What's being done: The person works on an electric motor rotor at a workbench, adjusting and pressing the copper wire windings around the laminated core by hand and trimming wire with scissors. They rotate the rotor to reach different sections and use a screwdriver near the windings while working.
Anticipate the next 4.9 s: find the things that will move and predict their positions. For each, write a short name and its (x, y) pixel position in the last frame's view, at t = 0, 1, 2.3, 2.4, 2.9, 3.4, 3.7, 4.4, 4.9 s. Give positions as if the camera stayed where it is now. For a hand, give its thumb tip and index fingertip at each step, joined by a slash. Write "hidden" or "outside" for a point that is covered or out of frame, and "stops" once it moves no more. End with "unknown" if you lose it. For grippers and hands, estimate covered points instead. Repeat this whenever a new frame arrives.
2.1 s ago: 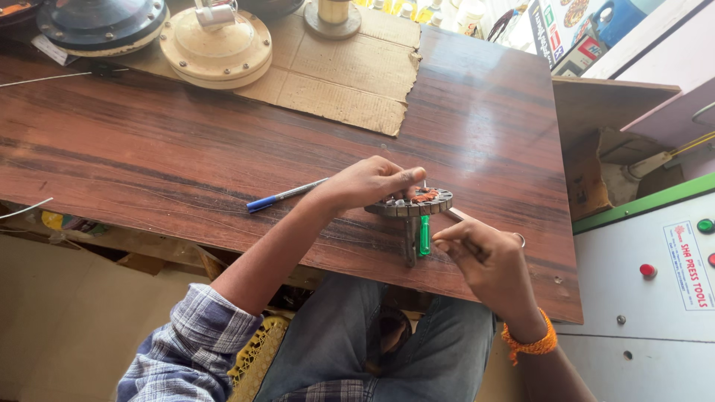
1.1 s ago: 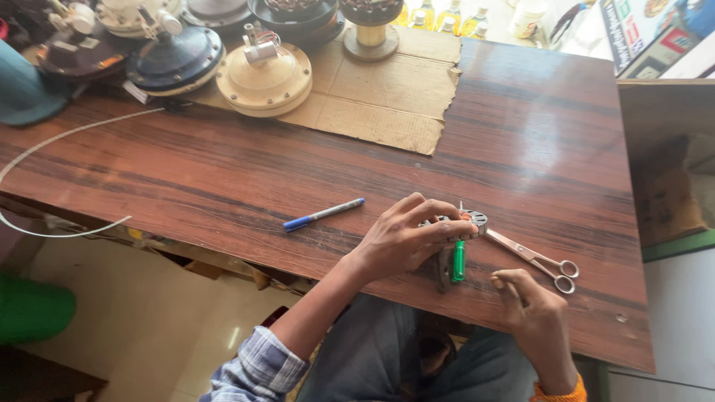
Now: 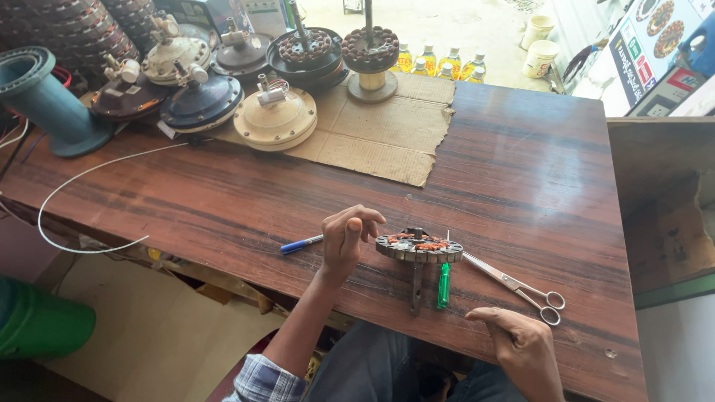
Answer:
left hand: (354, 220)/(380, 223) (341, 226)/(375, 229) (331, 229)/(366, 234) (331, 229)/(366, 233) (327, 231)/(365, 235) (335, 230)/(364, 236) (332, 231)/(362, 239) (318, 240)/(361, 247) (314, 240)/(358, 243)
right hand: (483, 320)/(472, 313) (489, 311)/(485, 307) (489, 312)/(484, 309) (489, 312)/(484, 310) (488, 315)/(483, 312) (509, 312)/(499, 309) (539, 324)/(527, 298) (510, 327)/(498, 318) (509, 316)/(496, 310)

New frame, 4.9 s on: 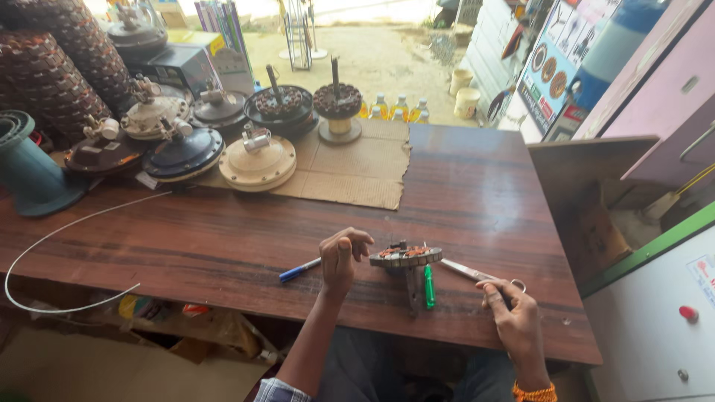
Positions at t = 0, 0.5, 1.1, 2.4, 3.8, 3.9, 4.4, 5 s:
left hand: (343, 239)/(369, 243) (344, 233)/(370, 239) (339, 232)/(367, 236) (386, 244)/(388, 237) (408, 253)/(414, 235) (405, 252)/(411, 236) (399, 256)/(401, 240) (396, 259)/(396, 240)
right hand: (488, 287)/(478, 285) (485, 282)/(476, 280) (478, 279)/(470, 278) (465, 276)/(461, 272) (418, 273)/(419, 272) (425, 271)/(423, 271) (440, 271)/(432, 267) (433, 256)/(413, 243)

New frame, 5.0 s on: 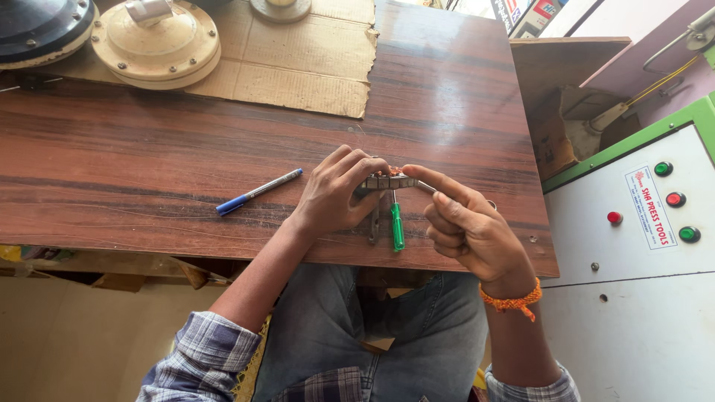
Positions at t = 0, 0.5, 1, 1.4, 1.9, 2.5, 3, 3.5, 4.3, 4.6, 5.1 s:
motor rotor with copper windings and shaft: (380, 181) (382, 177) (376, 175) (376, 175) (376, 178) (388, 177) (391, 169) (389, 172) (382, 177) stops
green-handled screwdriver: (397, 219) (397, 219) (397, 219) (397, 219) (397, 219) (397, 219) (408, 204) (413, 195) stops
left hand: (383, 192)/(385, 168) (388, 158)/(396, 152) (393, 153)/(402, 149) (371, 164)/(382, 158) (370, 168)/(384, 167) (392, 211)/(413, 160) (368, 186)/(379, 144) (387, 195)/(392, 155) (380, 191)/(387, 163) (377, 192)/(385, 164) (383, 180)/(381, 153)
right hand: (442, 193)/(410, 172) (441, 150)/(414, 123) (446, 164)/(436, 146) (410, 208)/(406, 202) (386, 256)/(381, 245) (404, 269)/(398, 258) (399, 221)/(413, 186) (384, 210)/(383, 191) (416, 192)/(413, 189) (408, 175)/(409, 173) (387, 156)/(397, 154)

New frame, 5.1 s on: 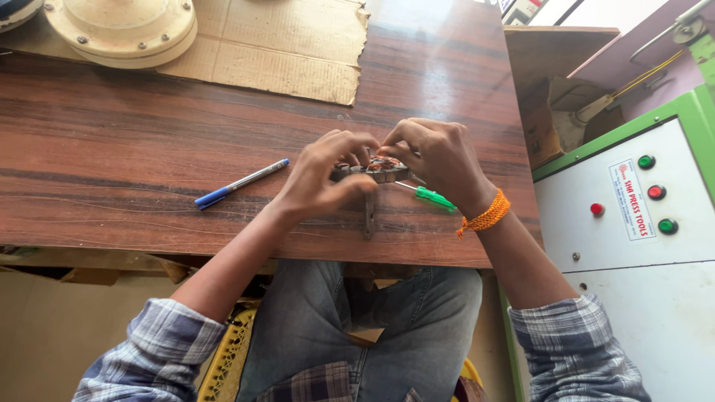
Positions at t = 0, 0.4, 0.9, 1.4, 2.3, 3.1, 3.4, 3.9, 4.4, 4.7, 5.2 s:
motor rotor with copper windings and shaft: (372, 172) (372, 173) (363, 176) (368, 179) (378, 178) (376, 173) (359, 178) (372, 178) (390, 173) (386, 175) (391, 171)
left hand: (379, 176)/(377, 147) (382, 158)/(391, 147) (364, 167)/(376, 161) (369, 169)/(382, 157) (378, 193)/(383, 167) (388, 152)/(388, 142) (359, 164)/(371, 159) (376, 183)/(381, 151) (391, 191)/(403, 163) (381, 191)/(392, 164) (391, 188)/(395, 155)
right hand: (384, 150)/(393, 147) (394, 144)/(397, 150) (364, 196)/(366, 191) (380, 229)/(370, 219) (414, 177)/(417, 179) (381, 130)/(391, 129) (381, 182)/(380, 172) (374, 220)/(368, 214) (403, 203)/(397, 192) (399, 207)/(396, 200) (417, 192)/(419, 187)

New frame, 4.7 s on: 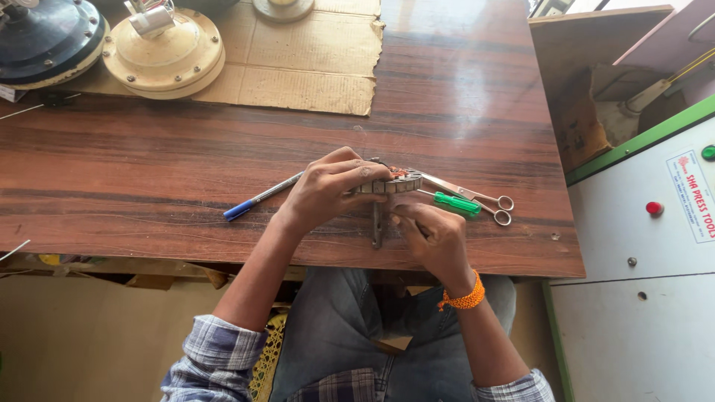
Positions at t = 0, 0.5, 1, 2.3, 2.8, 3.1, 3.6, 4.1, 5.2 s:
motor rotor with copper windings and shaft: (383, 183) (389, 179) (380, 185) (370, 189) (367, 190) (365, 189) (373, 190) (370, 190) (359, 189)
left hand: (380, 199)/(388, 172) (391, 196)/(391, 164) (383, 196)/(383, 168) (378, 170)/(390, 168) (356, 179)/(371, 173) (365, 177)/(369, 174) (374, 204)/(381, 174) (369, 203)/(369, 177) (360, 177)/(373, 169)
right hand: (400, 214)/(396, 208) (420, 198)/(422, 193) (404, 217)/(406, 215) (400, 173)/(392, 172) (361, 213)/(362, 206) (370, 230)/(364, 225) (426, 223)/(420, 218) (394, 168)/(398, 168) (370, 186)/(371, 181)

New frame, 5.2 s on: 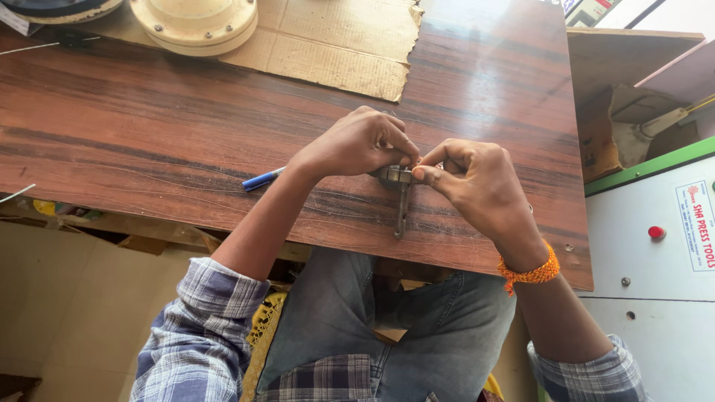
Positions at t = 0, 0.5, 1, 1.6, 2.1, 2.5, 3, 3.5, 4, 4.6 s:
motor rotor with copper windings and shaft: (402, 173) (410, 174) (418, 177) (412, 174) (406, 174) (402, 173) (404, 175) (420, 174) (424, 178) (444, 173)
left hand: (405, 161)/(419, 155) (418, 178)/(431, 154) (417, 191)/(430, 163) (425, 182)/(422, 146) (415, 161)/(423, 151) (403, 165)/(414, 156) (406, 164)/(414, 155) (413, 188)/(433, 159) (416, 190)/(436, 164) (443, 192)/(452, 153)
right hand: (420, 171)/(420, 166) (407, 214)/(404, 209) (482, 205)/(485, 205) (433, 131)/(439, 132) (439, 155)/(436, 163) (411, 196)/(411, 193) (406, 225)/(398, 218) (425, 231)/(424, 226) (446, 224)/(448, 216) (454, 231)/(449, 230)

